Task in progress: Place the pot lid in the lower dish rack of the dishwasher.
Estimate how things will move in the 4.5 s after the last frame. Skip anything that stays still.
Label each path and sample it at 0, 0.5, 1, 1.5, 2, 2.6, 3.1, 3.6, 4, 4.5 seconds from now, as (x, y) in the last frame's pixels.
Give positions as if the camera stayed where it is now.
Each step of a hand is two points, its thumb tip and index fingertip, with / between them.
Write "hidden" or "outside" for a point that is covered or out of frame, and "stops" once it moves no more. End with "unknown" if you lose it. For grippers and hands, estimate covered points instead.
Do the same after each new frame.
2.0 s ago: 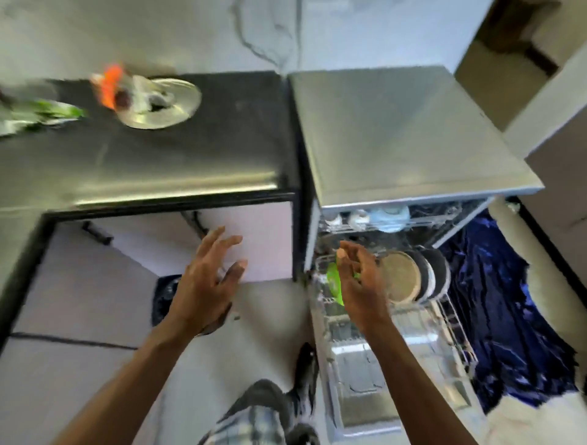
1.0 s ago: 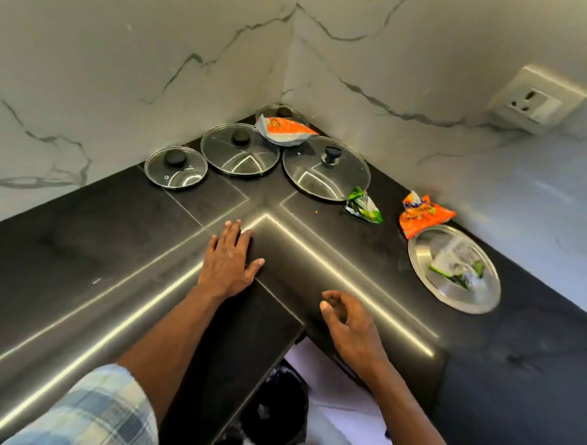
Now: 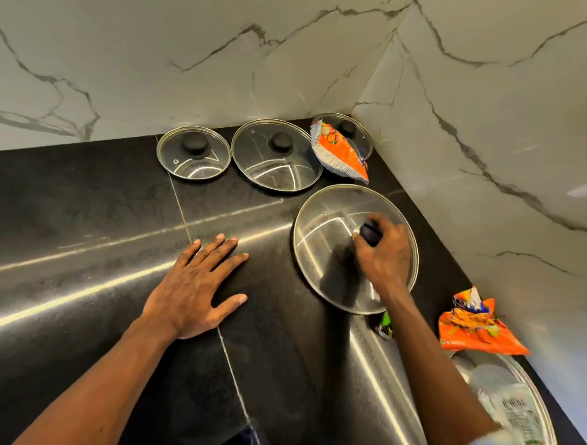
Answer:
large glass pot lid: (355, 248) (378, 368) outside hidden outside outside outside outside outside outside
left hand: (244, 294)/(244, 249) (243, 299)/(246, 260) outside outside outside outside outside outside outside outside
right hand: (356, 234)/(367, 219) (418, 407)/(441, 398) outside unknown

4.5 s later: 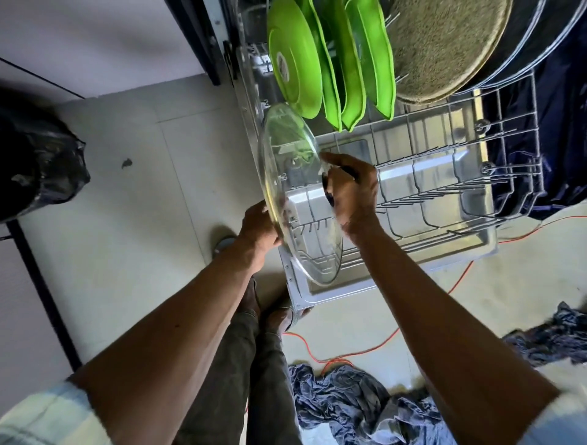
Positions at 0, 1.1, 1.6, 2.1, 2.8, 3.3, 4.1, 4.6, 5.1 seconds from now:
large glass pot lid: (302, 194) (421, 178) (408, 166) (397, 157) stops
left hand: (284, 198)/(290, 203) (289, 203)/(298, 200) (288, 204)/(295, 199) (290, 203)/(298, 199) (285, 177)/(276, 171) unknown
right hand: (331, 177)/(320, 155) (443, 177)/(446, 164) unknown

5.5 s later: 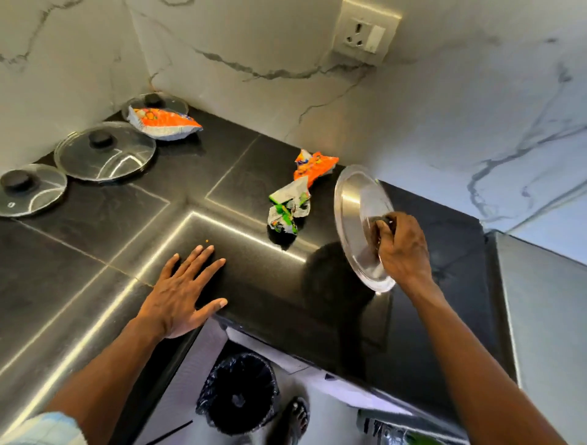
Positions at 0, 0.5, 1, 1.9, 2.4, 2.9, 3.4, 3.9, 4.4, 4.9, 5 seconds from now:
steel pot lid: (365, 228) outside outside outside outside stops
left hand: (223, 297)/(221, 257) (313, 403)/(323, 366) outside outside outside outside (337, 425)/(329, 382) (156, 275)/(115, 249) (133, 265)/(98, 248) stops
right hand: (381, 223)/(386, 219) outside outside outside outside outside outside/(414, 442) (269, 301)/(260, 297) (118, 170)/(116, 159) (98, 145)/(93, 142) (103, 147)/(95, 140)

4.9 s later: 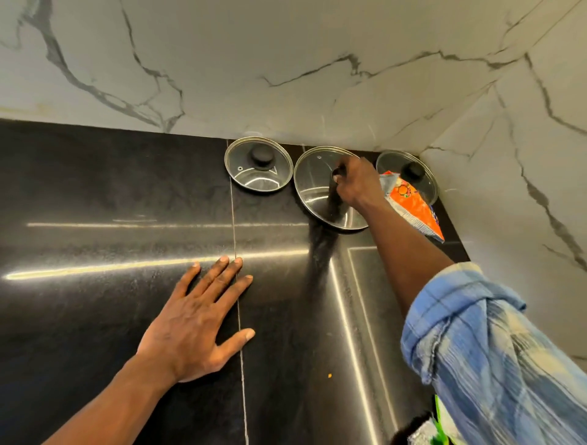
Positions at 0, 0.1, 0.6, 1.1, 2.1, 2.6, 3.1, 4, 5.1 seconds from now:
medium glass pot lid: (334, 188) (336, 191) (388, 406) hidden hidden outside outside outside outside
left hand: (250, 330)/(246, 275) (250, 330)/(246, 275) (247, 345)/(247, 300) outside outside outside outside outside outside
right hand: (340, 177)/(338, 170) (343, 185)/(344, 173) outside/(458, 415) unknown

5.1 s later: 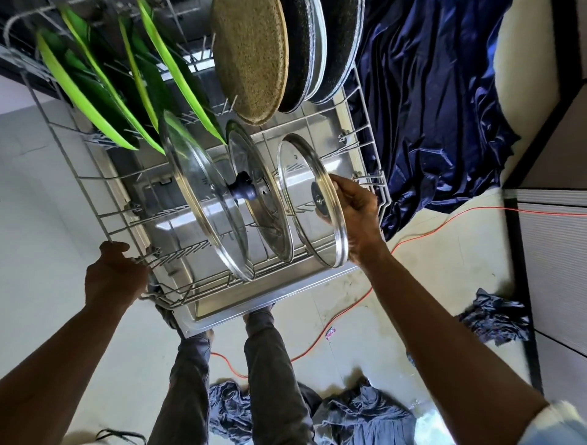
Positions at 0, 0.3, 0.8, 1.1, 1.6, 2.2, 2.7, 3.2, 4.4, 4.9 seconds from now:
medium glass pot lid: (313, 200) (318, 193) (309, 188) (275, 195) stops
left hand: (136, 276)/(131, 258) (134, 279)/(130, 259) (137, 279)/(130, 256) (129, 276)/(119, 258) (122, 265)/(97, 249) unknown
right hand: (326, 188)/(317, 179) (332, 187)/(326, 174) (319, 182)/(314, 171) (290, 187)/(283, 177) (316, 167)/(316, 153) unknown

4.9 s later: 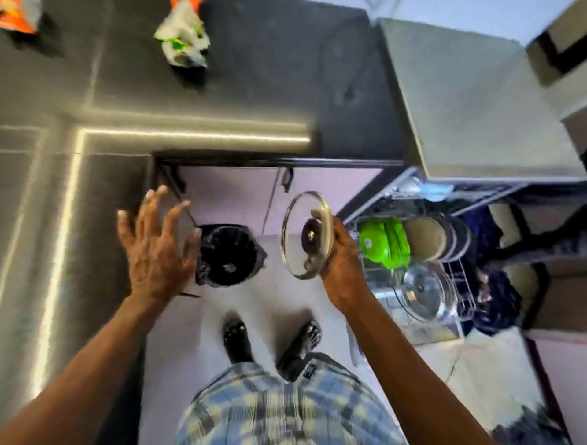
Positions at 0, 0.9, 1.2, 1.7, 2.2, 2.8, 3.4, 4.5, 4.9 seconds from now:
small glass pot lid: (306, 235) (456, 352) (421, 324) (409, 302) (398, 292) (420, 284) hidden hidden hidden
left hand: (194, 231)/(182, 206) (413, 324)/(391, 326) (383, 313)/(372, 311) (374, 298)/(360, 296) (370, 299)/(359, 299) (389, 281)/(376, 270) (330, 233)/(317, 219) (66, 131)/(17, 131) (67, 136)/(14, 133)
right hand: (319, 226)/(312, 218) (467, 348)/(458, 359) (424, 323)/(425, 326) (401, 302)/(398, 300) (390, 290)/(386, 289) (410, 293)/(410, 292) (394, 215)/(396, 211) (83, 44)/(72, 39) outside

